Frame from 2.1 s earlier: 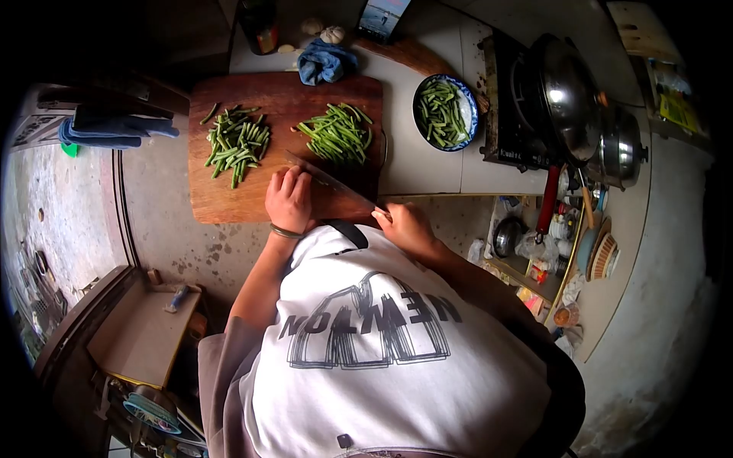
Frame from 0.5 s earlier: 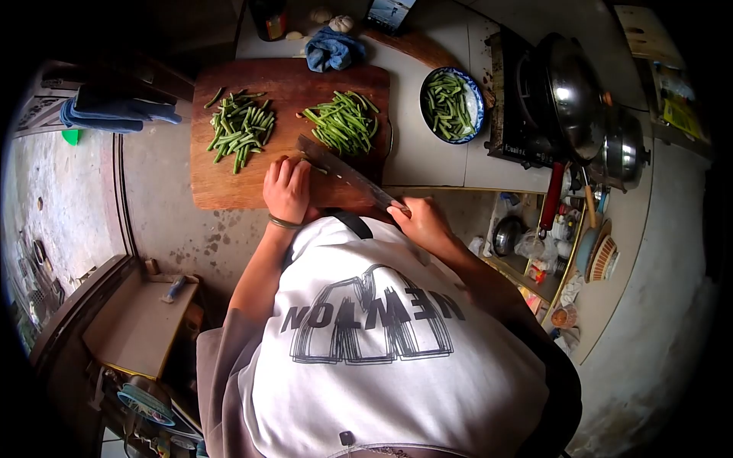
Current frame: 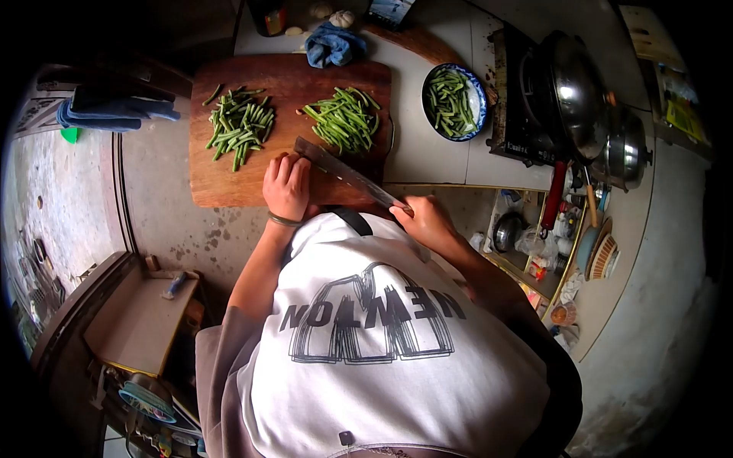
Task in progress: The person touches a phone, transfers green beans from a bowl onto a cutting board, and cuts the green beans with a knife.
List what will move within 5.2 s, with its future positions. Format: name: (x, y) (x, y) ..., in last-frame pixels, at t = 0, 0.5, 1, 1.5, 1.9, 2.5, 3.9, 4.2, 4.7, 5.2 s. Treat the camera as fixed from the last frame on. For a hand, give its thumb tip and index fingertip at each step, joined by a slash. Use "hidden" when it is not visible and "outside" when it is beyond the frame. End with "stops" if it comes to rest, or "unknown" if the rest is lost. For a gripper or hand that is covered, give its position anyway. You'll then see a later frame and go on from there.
steel cleaver: (341, 171) (337, 171) (354, 167) (352, 166) (360, 162) (377, 147) (360, 144) (362, 143) (371, 144) (343, 167)
thin green bean sliver: hidden hidden hidden hidden hidden (314, 164) (300, 177) (301, 172) (311, 152) hidden
left hand: (304, 166)/(306, 160) (306, 166)/(307, 159) (263, 192)/(261, 186) (242, 197)/(239, 192) (290, 197)/(292, 190) (297, 179)/(298, 171) (295, 190)/(294, 197) (295, 184)/(297, 185) (313, 169)/(309, 160) (243, 173)/(236, 169)
right hand: (392, 209)/(401, 212) (379, 205)/(391, 206) (398, 208)/(407, 210) (401, 204)/(415, 208) (409, 208)/(417, 206) (413, 207)/(419, 208) (396, 204)/(404, 206) (398, 203)/(406, 205) (406, 204)/(413, 209) (395, 209)/(403, 209)

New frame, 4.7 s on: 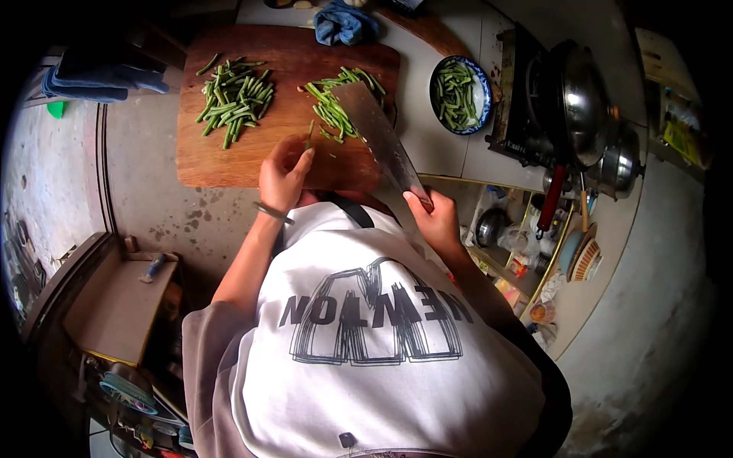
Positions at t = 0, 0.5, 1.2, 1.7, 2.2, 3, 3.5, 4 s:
steel cleaver: (374, 129) (343, 151) (352, 148) (347, 156) (346, 158) (345, 159) (354, 147) (341, 155)
left hand: (311, 150)/(307, 141) (235, 151)/(228, 145) (302, 158)/(315, 141) (310, 161)/(316, 145) (308, 159)/(317, 145) (310, 156)/(317, 145) stops
right hand: (407, 195)/(413, 199) (395, 199)/(402, 199) (395, 197)/(406, 203) (395, 197)/(409, 203) (394, 205)/(404, 211) (390, 204)/(400, 210) (395, 194)/(405, 203) (385, 195)/(397, 202)

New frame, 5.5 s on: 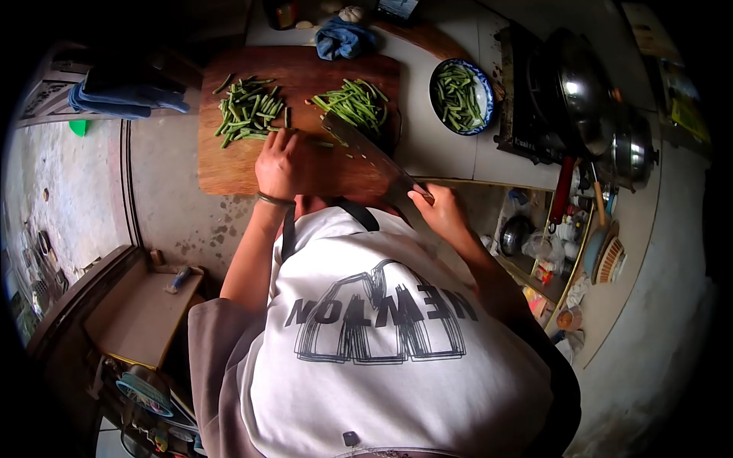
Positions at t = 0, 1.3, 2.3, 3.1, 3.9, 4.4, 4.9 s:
steel cleaver: (364, 148) (348, 149) (338, 144) (344, 148) (346, 154) (369, 137) (358, 157)
left hand: (301, 148)/(303, 134) (310, 149)/(317, 140) (311, 148)/(316, 141) (309, 148)/(315, 139) (287, 143)/(291, 135) (277, 131)/(275, 126) (319, 166)/(328, 147)
right hand: (410, 192)/(424, 201) (398, 184)/(408, 184) (384, 183)/(397, 188) (391, 188)/(403, 193) (394, 194)/(408, 197) (408, 190)/(415, 189) (401, 195)/(415, 201)

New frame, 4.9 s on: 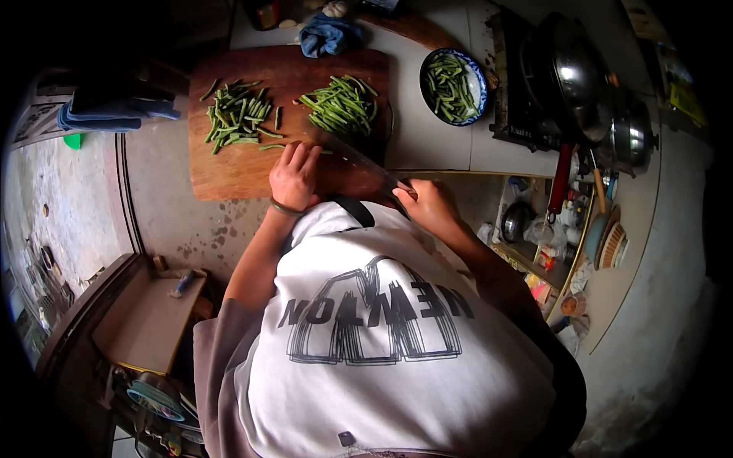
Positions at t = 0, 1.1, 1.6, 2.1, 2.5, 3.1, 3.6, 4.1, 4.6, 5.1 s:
steel cleaver: (349, 155) (333, 149) (343, 149) (342, 141) (348, 140) (340, 156) (340, 157) (340, 160) (339, 161) (348, 162)
left hand: (310, 166)/(318, 146) (309, 159)/(317, 147) (309, 157)/(315, 148) (295, 156)/(297, 144) (295, 167)/(304, 146) (301, 166)/(308, 149) (301, 165)/(307, 152) (302, 162)/(307, 152) (302, 162)/(308, 153) (272, 148)/(275, 137)
right hand: (395, 190)/(409, 196) (387, 176)/(400, 181) (399, 180)/(406, 179) (399, 181)/(409, 182) (398, 181)/(411, 182) (397, 189)/(404, 188) (393, 196)/(403, 198) (394, 198)/(405, 201) (379, 195)/(393, 200) (395, 198)/(406, 201)

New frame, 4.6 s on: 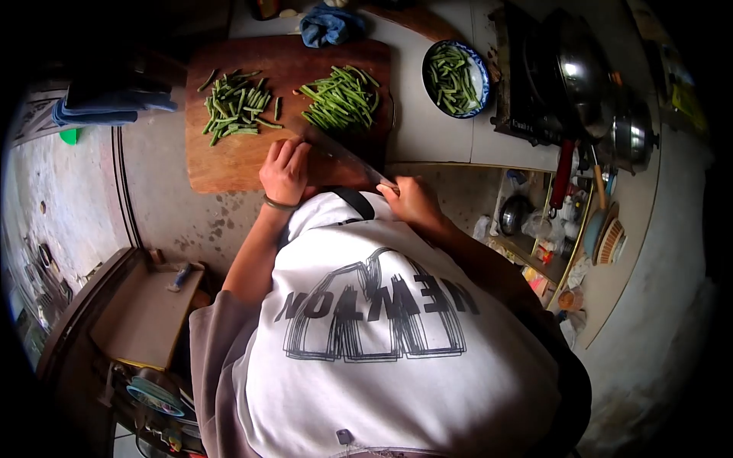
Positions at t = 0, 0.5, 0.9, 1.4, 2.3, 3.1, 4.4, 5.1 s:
steel cleaver: (340, 152) (349, 153) (355, 137) (346, 147) (333, 144) (340, 149) (353, 137) (338, 151)
left hand: (302, 154)/(308, 144) (272, 139)/(275, 128) (282, 139)/(290, 124) (307, 157)/(314, 141) (306, 151)/(311, 143) (305, 150)/(311, 144) (307, 152)/(311, 139) (305, 155)/(309, 147)
right hand: (381, 187)/(394, 192) (396, 190)/(408, 194) (402, 181)/(413, 185) (395, 187)/(408, 192) (378, 186)/(392, 190) (388, 190)/(401, 194) (398, 184)/(411, 190) (391, 191)/(402, 194)

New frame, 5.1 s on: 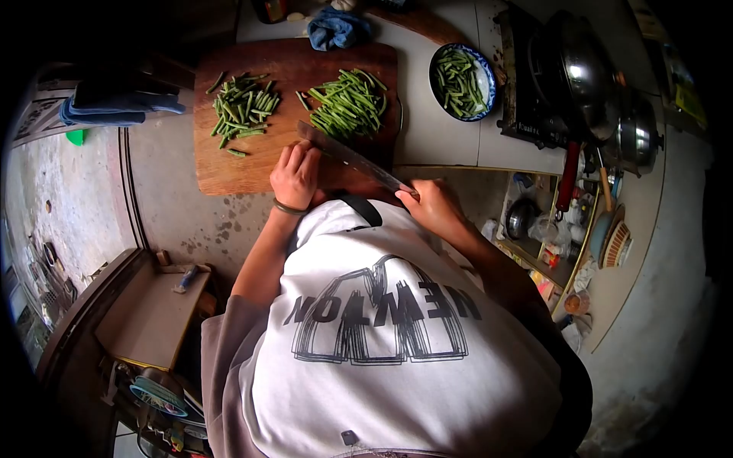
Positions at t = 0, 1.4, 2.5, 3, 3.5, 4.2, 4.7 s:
steel cleaver: (346, 153) (341, 152) (339, 154) (356, 138) (355, 140) (349, 153) (349, 151)
left hand: (313, 158)/(317, 150) (305, 157)/(311, 145) (271, 154)/(272, 144) (247, 138)/(246, 130) (309, 143)/(310, 132) (311, 166)/(317, 147) (314, 165)/(318, 143)

